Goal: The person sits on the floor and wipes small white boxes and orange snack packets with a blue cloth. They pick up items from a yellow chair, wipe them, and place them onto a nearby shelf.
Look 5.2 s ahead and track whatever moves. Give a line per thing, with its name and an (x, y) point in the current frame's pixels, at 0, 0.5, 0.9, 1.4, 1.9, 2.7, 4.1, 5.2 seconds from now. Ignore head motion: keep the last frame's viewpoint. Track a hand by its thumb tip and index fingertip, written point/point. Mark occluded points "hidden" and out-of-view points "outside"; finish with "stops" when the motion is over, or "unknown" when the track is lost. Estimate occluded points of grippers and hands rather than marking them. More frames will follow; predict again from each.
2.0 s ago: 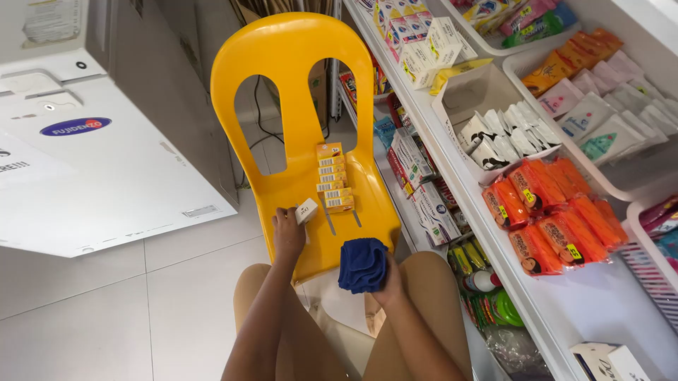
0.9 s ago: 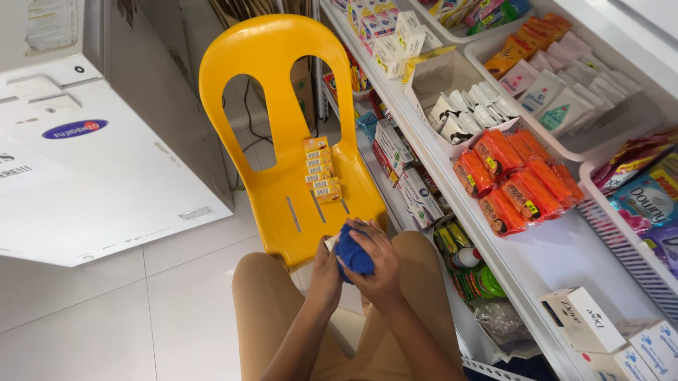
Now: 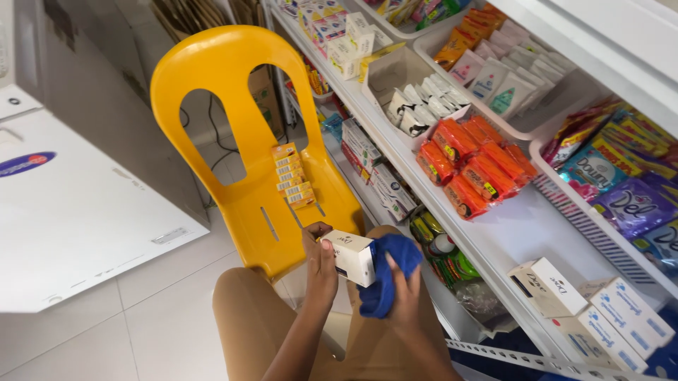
blue cloth: (390, 270) (418, 292) (508, 340) (541, 369) (520, 348) (525, 347) (534, 362) (541, 363)
white Dove soap box: (350, 257) (374, 258) (481, 296) (529, 300) (531, 296) (546, 281) (563, 292) (560, 285)
white Dove soap box: (552, 288) (552, 288) (552, 288) (552, 288) (552, 288) (569, 270) (576, 282) (579, 274)
left hand: (324, 240)/(326, 229) (361, 243)/(368, 232) (485, 309)/(490, 257) (527, 300)/(538, 268) (535, 300)/(542, 263) (545, 287)/(553, 251) (600, 274)/(590, 266) (625, 305)/(651, 300)
right hand: (392, 263)/(408, 242) (405, 287)/(422, 259) (489, 325)/(524, 308) (525, 351)/(567, 344) (505, 335)/(571, 325) (503, 334)/(569, 324) (524, 345)/(561, 340) (528, 348)/(579, 346)

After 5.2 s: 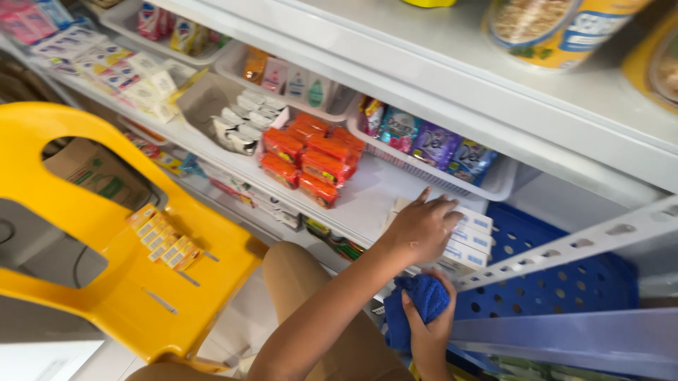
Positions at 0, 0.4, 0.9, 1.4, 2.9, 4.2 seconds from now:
blue cloth: (417, 304) (326, 289) (247, 289) (236, 283) (199, 329) (258, 341)
small orange box with barcode: (183, 256) (183, 256) (173, 258) (186, 287) (193, 346) (197, 346)
left hand: (444, 228)/(457, 216) (268, 250)/(268, 234) (179, 280)/(166, 260) (190, 291)/(179, 295) (213, 365)/(185, 320) (228, 366)/(166, 325)
right hand: (404, 298)/(435, 274) (320, 286)/(329, 260) (240, 281)/(243, 270) (232, 275)/(239, 256) (187, 344)/(179, 321) (225, 313)/(227, 311)

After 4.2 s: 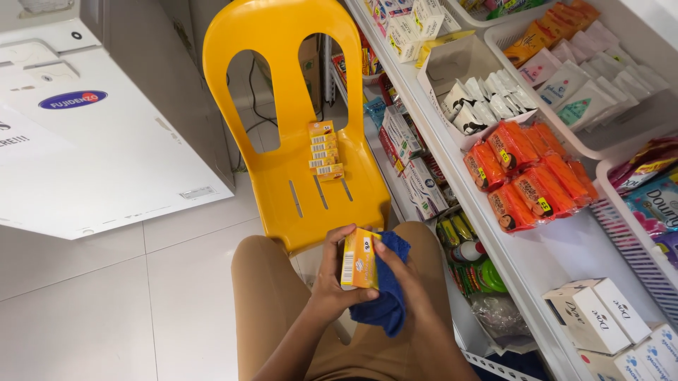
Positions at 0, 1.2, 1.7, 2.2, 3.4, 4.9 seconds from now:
blue cloth: (388, 291) (505, 329) (494, 326) (496, 324) (393, 293) (386, 238)
small orange box with barcode: (360, 260) (538, 281) (541, 269) (553, 269) stops
small orange box with barcode: (331, 171) (331, 171) (331, 171) (331, 171) (330, 180) (352, 253)
left hand: (381, 296)/(354, 228) (500, 270)/(535, 256) (514, 258)/(538, 238) (524, 255)/(547, 239) (328, 189)/(328, 173) (355, 264)/(350, 253)
right hand: (381, 250)/(373, 248) (512, 311)/(553, 304) (495, 311)/(546, 299) (502, 309)/(552, 297) (388, 278)/(399, 265) (372, 233)/(402, 212)

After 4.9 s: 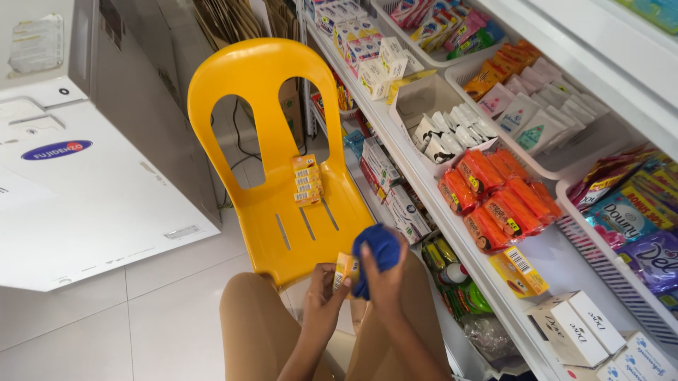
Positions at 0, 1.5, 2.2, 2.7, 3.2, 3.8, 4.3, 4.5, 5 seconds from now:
blue cloth: (376, 254) (396, 289) (499, 338) (496, 325) (482, 323) (345, 254) (328, 250) (323, 252) (331, 245)
small orange box with barcode: (345, 272) (363, 284) (482, 285) (506, 276) stops
small orange box with barcode: (307, 197) (307, 197) (307, 197) (307, 197) (307, 197) (307, 197) (295, 196) (293, 196) (320, 261)
left hand: (348, 282)/(343, 272) (367, 260)/(372, 257) (477, 282)/(495, 257) (506, 270)/(505, 253) (485, 264)/(494, 255) (306, 226)/(303, 210) (290, 212)/(293, 194) (288, 210)/(291, 197) (325, 264)/(318, 258)
right hand: (363, 251)/(390, 228) (386, 279)/(395, 260) (489, 326)/(524, 323) (483, 315)/(524, 298) (469, 315)/(501, 294) (340, 249)/(351, 232) (322, 249)/(335, 230) (317, 250)/(329, 231) (322, 242)/(330, 225)

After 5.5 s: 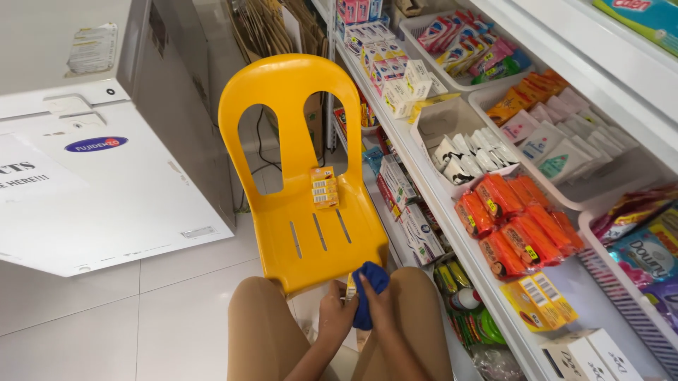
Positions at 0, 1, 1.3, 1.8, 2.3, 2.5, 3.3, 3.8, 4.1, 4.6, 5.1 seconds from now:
blue cloth: (369, 290) (373, 312) (380, 326) (399, 317) (549, 375) outside (539, 363) (439, 321) (377, 261) (355, 230) (357, 235)
small orange box with barcode: (352, 286) (346, 282) (353, 315) (375, 300) (537, 317) (573, 325) (567, 318) stops
small orange box with barcode: (325, 200) (325, 200) (325, 200) (325, 200) (325, 200) (325, 200) (325, 200) (325, 200) (325, 200) (336, 215) (341, 244)
left hand: (354, 299)/(347, 293) (354, 280)/(338, 270) (361, 307)/(348, 265) (383, 298)/(375, 269) (521, 323)/(528, 294) (553, 326)/(569, 294) (555, 306)/(544, 292) (412, 251)/(407, 245) (353, 243)/(353, 228) (331, 231)/(341, 209) (347, 235)/(344, 236)
right hand: (363, 279)/(365, 278) (372, 290)/(363, 298) (375, 310)/(366, 308) (395, 307)/(396, 299) (543, 356)/(588, 368) (554, 367)/(604, 378) (524, 348)/(558, 335) (431, 314)/(450, 293) (371, 250)/(381, 233) (347, 225)/(356, 207) (345, 232)/(362, 211)

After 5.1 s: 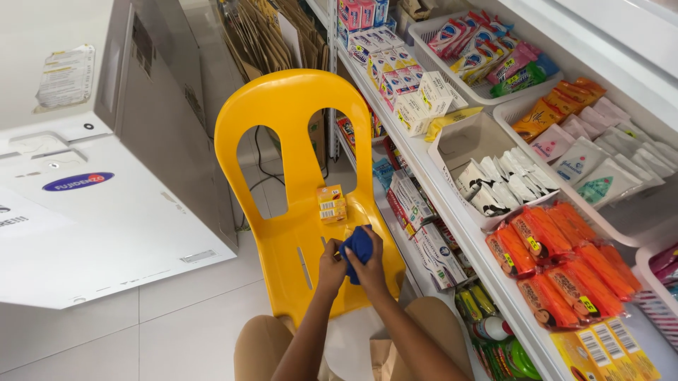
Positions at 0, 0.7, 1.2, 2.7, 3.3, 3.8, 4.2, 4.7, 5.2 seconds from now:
blue cloth: (357, 251) (377, 275) (389, 293) (391, 347) (469, 373) outside outside outside (506, 380)
small orange box with barcode: (340, 255) (351, 256) (348, 290) (367, 310) (467, 326) (566, 356) (571, 342) (586, 340) (589, 345)
left hand: (346, 249)/(344, 250) (355, 272)/(350, 253) (351, 281)/(337, 266) (341, 294)/(362, 290) (444, 304)/(460, 302) (558, 350)/(530, 319) (573, 340)/(536, 315) (583, 345)/(554, 314) (509, 321)/(505, 315)
right hand: (345, 249)/(362, 226) (367, 262)/(383, 251) (370, 284)/(381, 264) (381, 334)/(386, 313) (453, 365)/(481, 337) outside outside outside/(585, 373) (491, 376)/(532, 358)

